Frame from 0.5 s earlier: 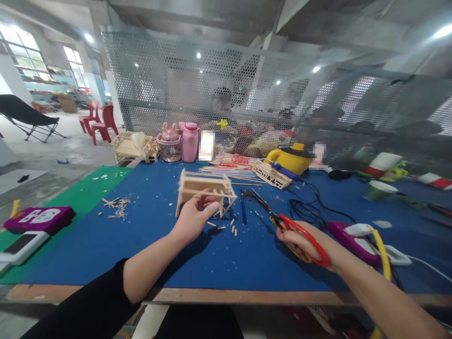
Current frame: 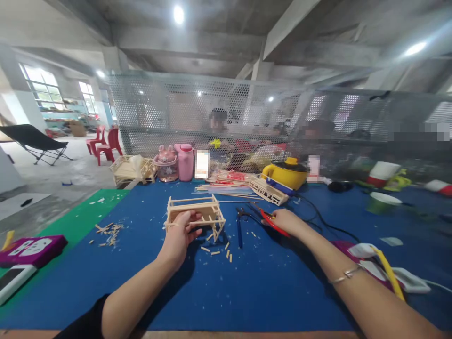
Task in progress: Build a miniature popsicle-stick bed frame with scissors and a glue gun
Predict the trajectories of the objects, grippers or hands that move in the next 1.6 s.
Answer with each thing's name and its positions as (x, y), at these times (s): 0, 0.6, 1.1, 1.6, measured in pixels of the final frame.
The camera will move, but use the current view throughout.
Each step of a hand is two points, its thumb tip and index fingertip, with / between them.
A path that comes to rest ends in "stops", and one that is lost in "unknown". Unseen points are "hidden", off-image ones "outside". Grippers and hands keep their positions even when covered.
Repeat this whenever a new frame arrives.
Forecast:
popsicle-stick bed frame: (194, 216) (211, 204) stops
left hand: (191, 211)/(196, 212) (209, 213)/(215, 209) (216, 219)/(217, 219) (216, 219)/(216, 221)
right hand: (261, 219)/(272, 225) (231, 203)/(228, 197) (231, 206)/(232, 202) (231, 210)/(233, 202)

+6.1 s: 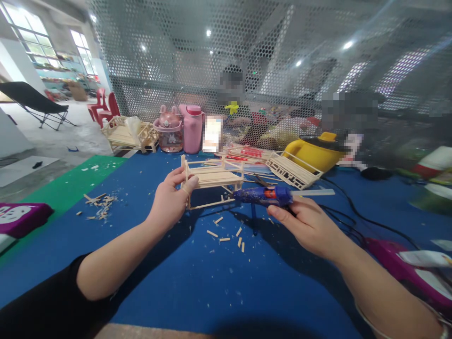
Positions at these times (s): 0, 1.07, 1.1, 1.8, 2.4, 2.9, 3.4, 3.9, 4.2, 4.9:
popsicle-stick bed frame: (212, 182) (213, 170) (214, 170) (218, 168) (217, 167) (205, 166) (223, 181) (212, 178) stops
blue glue gun: (270, 196) (263, 200) (263, 200) (264, 195) (251, 208) (336, 160) (303, 162) (315, 169) stops
left hand: (196, 177)/(199, 176) (201, 183)/(204, 178) (201, 183)/(204, 178) (202, 184)/(205, 179) (205, 186)/(208, 183) (192, 172)/(194, 170) (196, 174)/(202, 175) (193, 177)/(196, 179) (190, 179)/(185, 169) (212, 212)/(218, 198)
right hand: (269, 206)/(261, 205) (262, 210)/(254, 193) (262, 209)/(254, 192) (264, 206)/(253, 196) (250, 217)/(243, 199) (325, 170)/(331, 154) (292, 162)/(304, 161) (248, 194)/(252, 169) (253, 195)/(251, 180) (249, 202)/(245, 195)

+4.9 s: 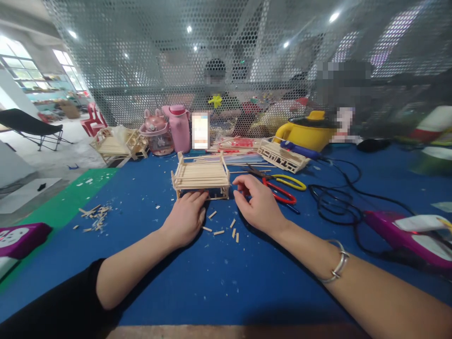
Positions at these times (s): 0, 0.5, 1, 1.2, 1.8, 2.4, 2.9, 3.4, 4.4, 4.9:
short wooden stick piece: (213, 215) (213, 215) (212, 210) (215, 210) (286, 152) (220, 212) (209, 200) (210, 200) hidden hidden
left hand: (204, 207)/(210, 193) (198, 202)/(204, 190) (208, 210)/(210, 209) (205, 207)/(204, 214) (186, 193)/(179, 197) (227, 216)/(229, 206) (221, 201)/(218, 190) (209, 202)/(211, 202) (210, 195)/(213, 192) (211, 194)/(214, 193)
right hand: (238, 192)/(233, 186) (221, 209)/(215, 207) (214, 209)/(213, 210) (219, 210)/(219, 212) (283, 155)/(283, 161) (218, 211)/(213, 217) (278, 167)/(285, 183) (269, 170)/(276, 188) (232, 201)/(230, 203) (230, 204)/(229, 206)

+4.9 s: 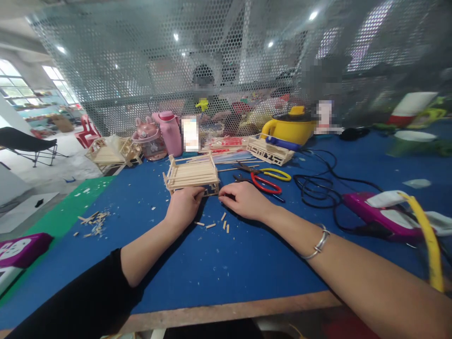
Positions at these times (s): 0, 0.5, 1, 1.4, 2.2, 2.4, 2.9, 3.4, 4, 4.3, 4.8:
short wooden stick piece: hidden hidden hidden (211, 195) (202, 191) hidden hidden hidden hidden hidden hidden
left hand: (202, 192)/(205, 190) (203, 192)/(206, 191) (198, 191)/(201, 190) (207, 198)/(208, 197) (198, 193)/(202, 190) (191, 197)/(197, 193) (194, 191)/(201, 187) (196, 190)/(204, 188) (198, 191)/(202, 195) (199, 193)/(203, 194) (199, 191)/(204, 191)
right hand: (220, 198)/(219, 201) (219, 200)/(218, 202) (220, 198)/(219, 200) (214, 195)/(213, 193) (205, 192)/(208, 193) (204, 191)/(207, 192) (207, 192)/(209, 193) (206, 192)/(209, 193) (214, 184)/(212, 182) (216, 185)/(213, 184) (213, 193)/(212, 193)

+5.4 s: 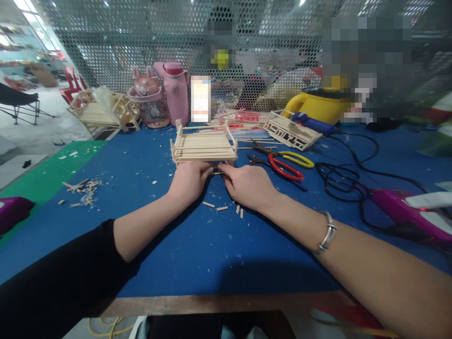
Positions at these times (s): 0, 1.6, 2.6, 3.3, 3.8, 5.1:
popsicle-stick bed frame: (204, 149) (193, 143) (197, 148) stops
blue glue gun: (314, 124) hidden (251, 168) (249, 167) (245, 165) (329, 114)
left hand: (212, 169)/(215, 171) (160, 141)/(166, 136) (175, 151)/(179, 147) (177, 153)/(183, 152) (177, 154)/(183, 152) (182, 156)/(188, 153)

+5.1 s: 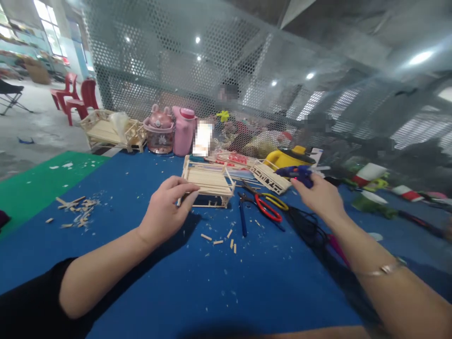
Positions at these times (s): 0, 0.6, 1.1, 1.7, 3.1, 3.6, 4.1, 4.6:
blue glue gun: (298, 174) (281, 171) (294, 176) stops
short wooden stick piece: hidden (209, 204) (236, 206) (228, 216) hidden hidden hidden hidden
left hand: (195, 192)/(199, 189) (203, 204)/(206, 202) (232, 206)/(235, 206) (222, 215)/(224, 215) (212, 199)/(210, 203) stops
right hand: (293, 179)/(300, 178) (278, 173)/(286, 170) (241, 212)/(236, 207) (235, 219)/(233, 220) (232, 209)/(229, 200) (230, 211)/(229, 200) stops

